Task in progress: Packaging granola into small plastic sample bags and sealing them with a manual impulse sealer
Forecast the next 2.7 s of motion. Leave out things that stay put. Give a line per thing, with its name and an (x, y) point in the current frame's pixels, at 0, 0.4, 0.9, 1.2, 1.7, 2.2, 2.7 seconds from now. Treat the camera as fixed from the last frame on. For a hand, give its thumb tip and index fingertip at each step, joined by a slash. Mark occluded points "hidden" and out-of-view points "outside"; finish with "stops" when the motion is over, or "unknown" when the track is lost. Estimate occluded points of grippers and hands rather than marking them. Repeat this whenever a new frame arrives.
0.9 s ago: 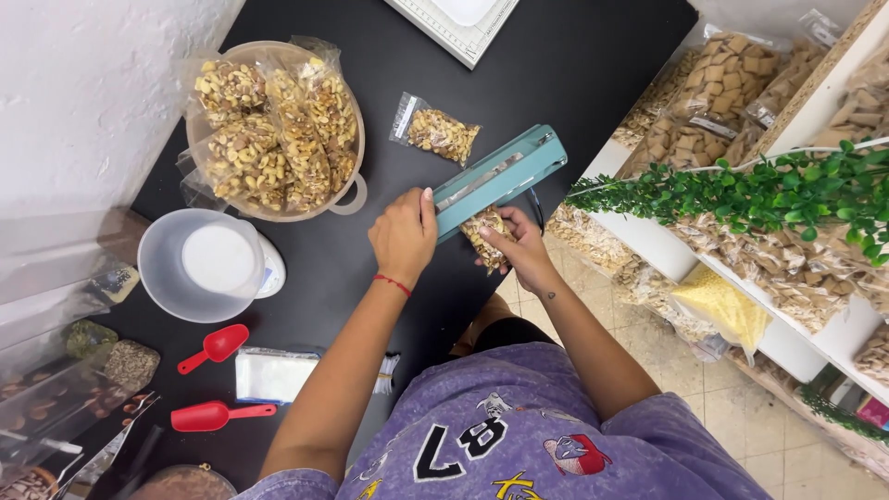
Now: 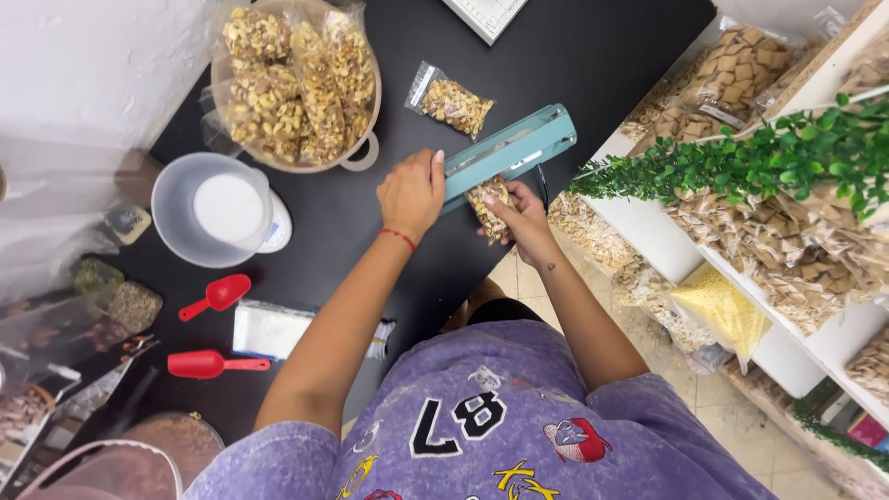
small clear bag of granola: (490, 207) (490, 219) (497, 222) (503, 223) (470, 245) (424, 305) (424, 305)
left hand: (439, 154)/(434, 172) (452, 127)/(463, 134) (452, 186)/(459, 165) (484, 169)/(481, 157) (399, 164)/(401, 153) (367, 323)/(368, 312) outside
right hand: (487, 198)/(492, 190) (487, 201)/(491, 193) (484, 204)/(489, 197) (484, 206)/(490, 198) (467, 231)/(468, 226) (454, 272)/(459, 257) (640, 350)/(624, 320)

